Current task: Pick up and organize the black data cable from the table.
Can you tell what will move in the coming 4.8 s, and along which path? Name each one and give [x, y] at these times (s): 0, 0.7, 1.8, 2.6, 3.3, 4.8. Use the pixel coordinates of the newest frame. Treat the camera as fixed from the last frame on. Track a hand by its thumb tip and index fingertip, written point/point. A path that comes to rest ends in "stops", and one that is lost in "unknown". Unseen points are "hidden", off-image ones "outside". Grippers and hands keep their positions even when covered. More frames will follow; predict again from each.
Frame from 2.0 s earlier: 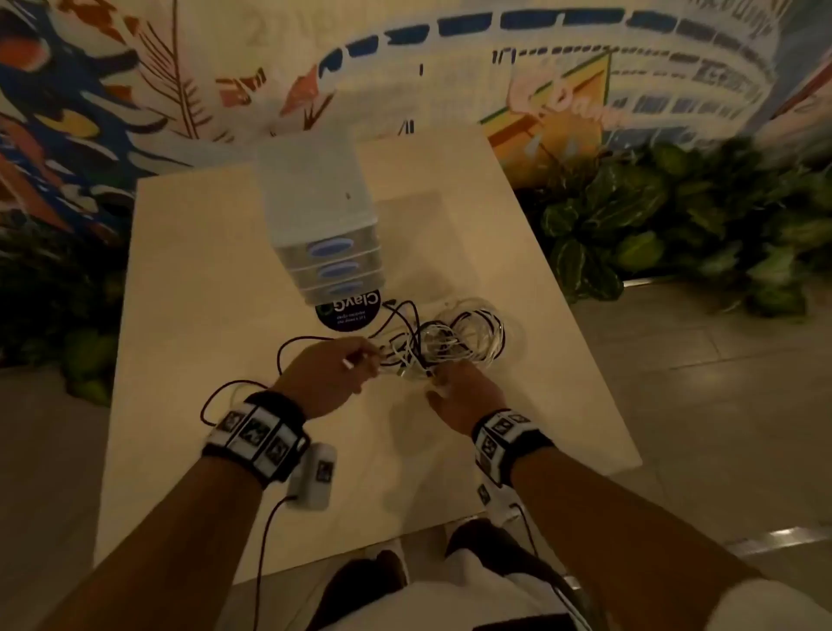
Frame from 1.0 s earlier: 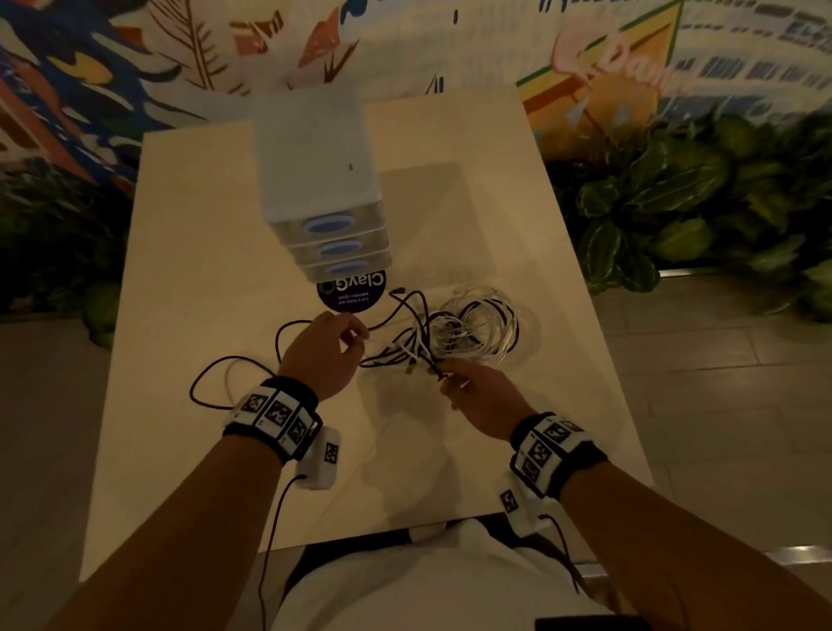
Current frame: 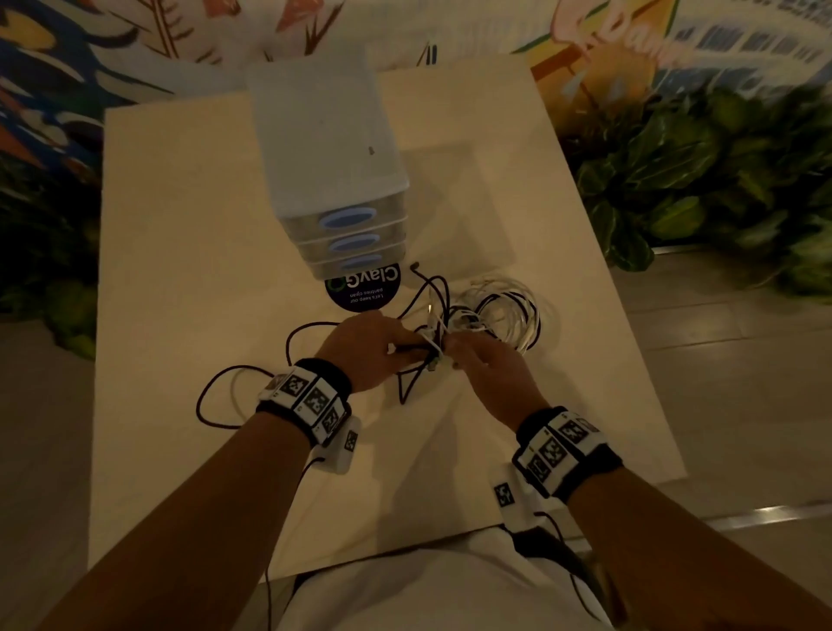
black data cable: [419, 362] [410, 352] [382, 330] [406, 326] [409, 325] [436, 298]
tangled bundle of white and black cables: [489, 317] [483, 310] [483, 311] [493, 300] [491, 298] [486, 288]
left hand: [428, 347]/[436, 341] [414, 337]/[417, 334] [373, 294]/[372, 320] [380, 294]/[374, 321] [383, 291]/[378, 319] [421, 314]/[423, 305]
right hand: [448, 338]/[438, 345] [421, 322]/[436, 348] [398, 400]/[396, 376] [432, 350]/[439, 339] [443, 350]/[454, 354] [462, 324]/[482, 346]

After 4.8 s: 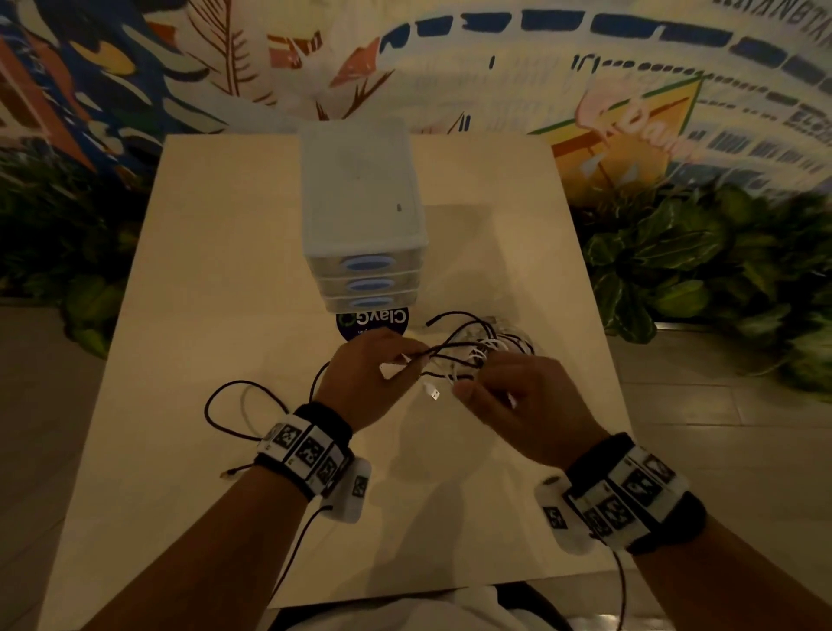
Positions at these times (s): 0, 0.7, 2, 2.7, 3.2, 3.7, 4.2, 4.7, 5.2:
black data cable: [439, 349] [429, 352] [425, 372] [435, 385] [431, 354] [428, 342] [429, 345] [427, 336] [464, 334]
tangled bundle of white and black cables: [486, 349] [496, 355] [499, 360] [501, 356] [486, 368] [476, 368] [460, 348] [472, 374] [485, 385]
left hand: [423, 361]/[427, 353] [426, 386]/[423, 389] [423, 377]/[430, 398] [439, 388]/[441, 406] [422, 364]/[429, 357] [411, 349]/[416, 335] [422, 348]/[429, 341] [422, 355]/[402, 333] [461, 365]/[453, 343]
right hand: [459, 380]/[476, 402] [414, 363]/[421, 366] [433, 422]/[425, 417] [465, 374]/[463, 376] [510, 335]/[498, 335] [477, 342]/[477, 343] [465, 338]/[461, 327] [467, 341]/[460, 342] [468, 348]/[455, 350]

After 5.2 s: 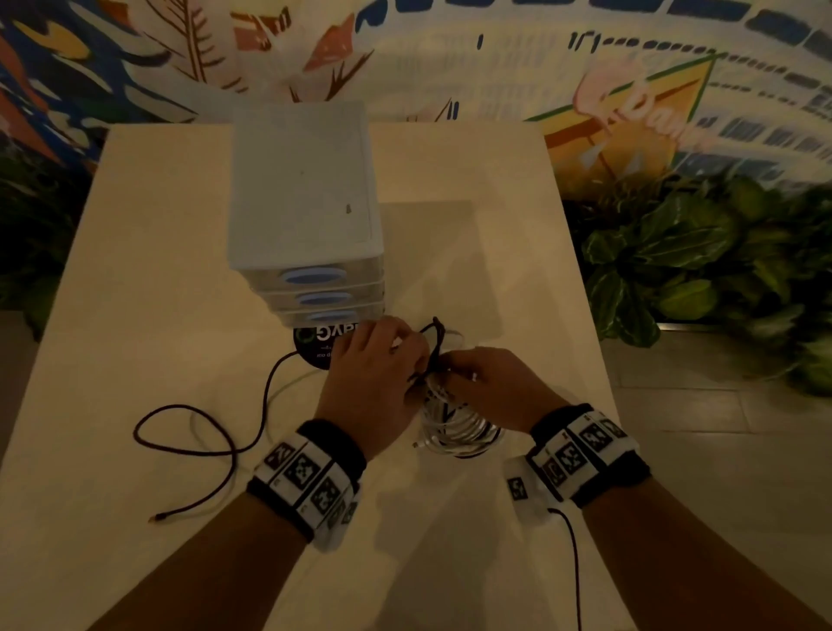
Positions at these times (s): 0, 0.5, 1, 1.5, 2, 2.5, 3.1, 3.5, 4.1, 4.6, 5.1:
black data cable: [432, 358] [426, 379] [426, 358] [391, 361] [407, 339] [445, 327] [399, 301] [404, 299] [404, 336] [403, 300] [403, 337]
tangled bundle of white and black cables: [455, 419] [444, 411] [441, 403] [413, 415] [429, 395] [445, 401] [417, 384] [420, 372] [428, 390] [429, 398] [432, 426]
left hand: [427, 396]/[417, 370] [391, 367]/[398, 351] [389, 379]/[378, 374] [391, 390]/[382, 374] [406, 387]/[390, 326] [419, 342]/[422, 358] [352, 313]/[362, 354] [372, 317]/[366, 352] [356, 347]/[374, 325] [383, 325]/[378, 290] [394, 383]/[380, 317]
right hand: [437, 373]/[423, 375] [459, 385]/[450, 385] [476, 371]/[472, 363] [401, 365]/[422, 398] [431, 330]/[416, 362] [472, 350]/[472, 341] [441, 391]/[447, 387] [440, 420]/[440, 394] [464, 394]/[465, 369] [442, 353]/[435, 355] [442, 384]/[433, 358]

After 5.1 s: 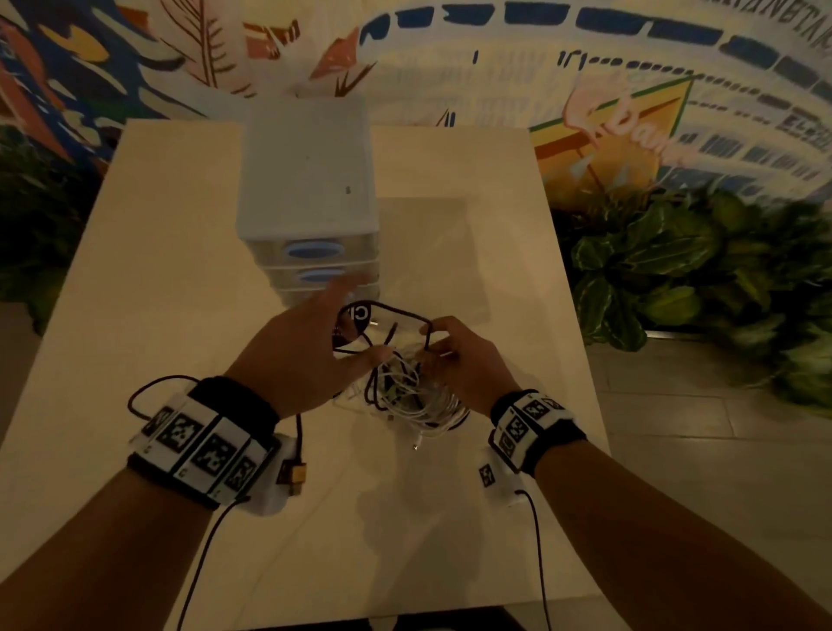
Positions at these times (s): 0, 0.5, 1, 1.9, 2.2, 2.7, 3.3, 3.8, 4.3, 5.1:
black data cable: [395, 310] [397, 310] [395, 282] [399, 313] [401, 310] [401, 302] [397, 304] [389, 323] [390, 349] [398, 371]
tangled bundle of white and black cables: [419, 388] [420, 389] [410, 373] [414, 364] [416, 360] [419, 362] [414, 352] stops
left hand: [385, 344]/[374, 285] [380, 350]/[357, 335] [401, 412]/[408, 405] [401, 394]/[396, 371] [428, 395]/[391, 380] [416, 416]/[390, 385] [419, 404]/[393, 407] [388, 393]/[403, 399] [396, 425]/[395, 434] [398, 409]/[382, 422]
right hand: [431, 360]/[423, 336] [422, 354]/[428, 364] [427, 345]/[428, 355] [402, 369]/[407, 378] [406, 358]/[408, 368] [416, 341]/[416, 364] [406, 365]/[399, 353] [394, 369]/[402, 357] [410, 349]/[411, 345] [444, 377]/[457, 322]

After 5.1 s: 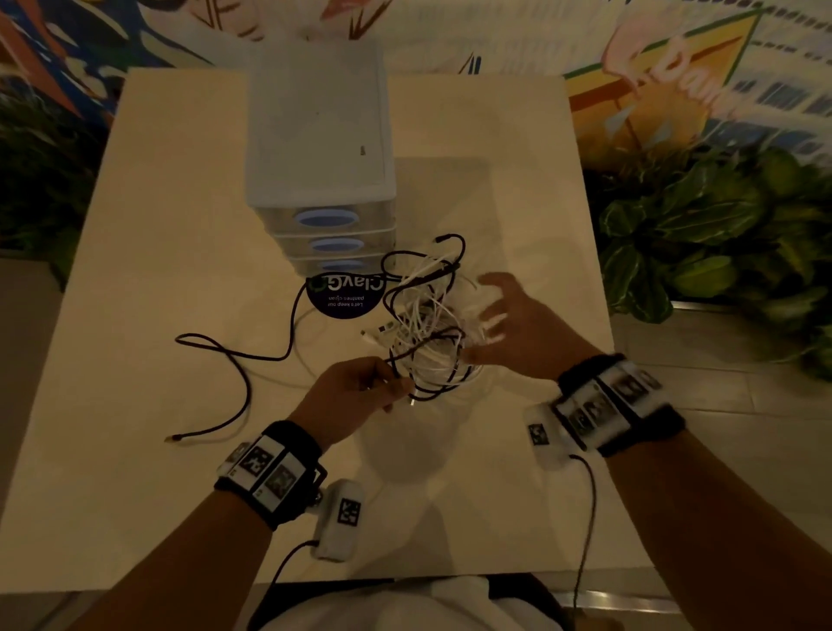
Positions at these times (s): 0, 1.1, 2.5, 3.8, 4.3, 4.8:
black data cable: [413, 346] [414, 358] [427, 355] [403, 430] [372, 391] [392, 411]
tangled bundle of white and black cables: [426, 328] [432, 319] [415, 316] [425, 332] [426, 311] [426, 313]
left hand: [413, 385]/[396, 396] [406, 375]/[408, 362] [389, 365]/[385, 352] [406, 402]/[397, 386] [359, 404]/[369, 375] [413, 380]/[404, 390]
right hand: [460, 353]/[476, 295] [433, 348]/[426, 362] [409, 362]/[404, 368] [417, 398]/[403, 377] [414, 363]/[392, 355] [404, 378]/[401, 371]

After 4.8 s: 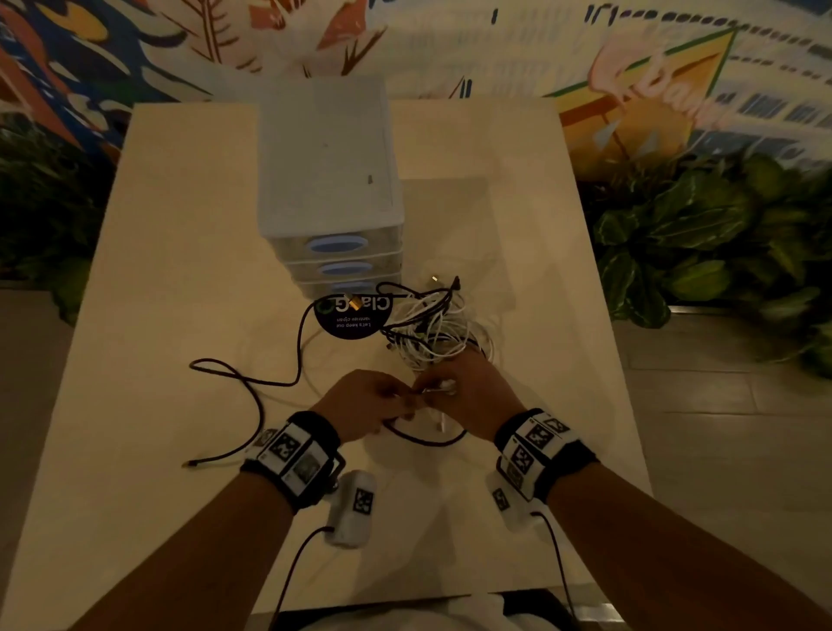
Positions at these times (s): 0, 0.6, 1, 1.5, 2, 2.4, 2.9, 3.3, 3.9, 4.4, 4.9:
black data cable: [406, 429] [405, 424] [408, 437] [410, 477] [415, 476] [429, 486] [430, 493] [417, 480] [386, 462] [421, 421] [380, 455]
tangled bundle of white and black cables: [434, 330] [439, 322] [441, 330] [442, 342] [446, 343] [445, 350] [441, 346] [435, 325] [453, 296] [448, 307] [445, 323]
left hand: [426, 397]/[416, 407] [401, 429]/[399, 434] [391, 378]/[377, 367] [415, 318]/[415, 304] [420, 319]/[404, 307] [429, 379]/[414, 375] [431, 380]/[409, 387] [409, 366]/[412, 366] [349, 405]/[350, 405] [392, 379]/[376, 397] [319, 379]/[304, 421]
right hand: [416, 396]/[412, 389] [432, 372]/[439, 357] [447, 336]/[467, 353] [430, 330]/[428, 327] [451, 326]/[451, 323] [463, 324]/[466, 322] [454, 331]/[458, 323] [431, 376]/[438, 332] [443, 326]/[443, 310] [434, 333]/[437, 332] [425, 366]/[427, 318]

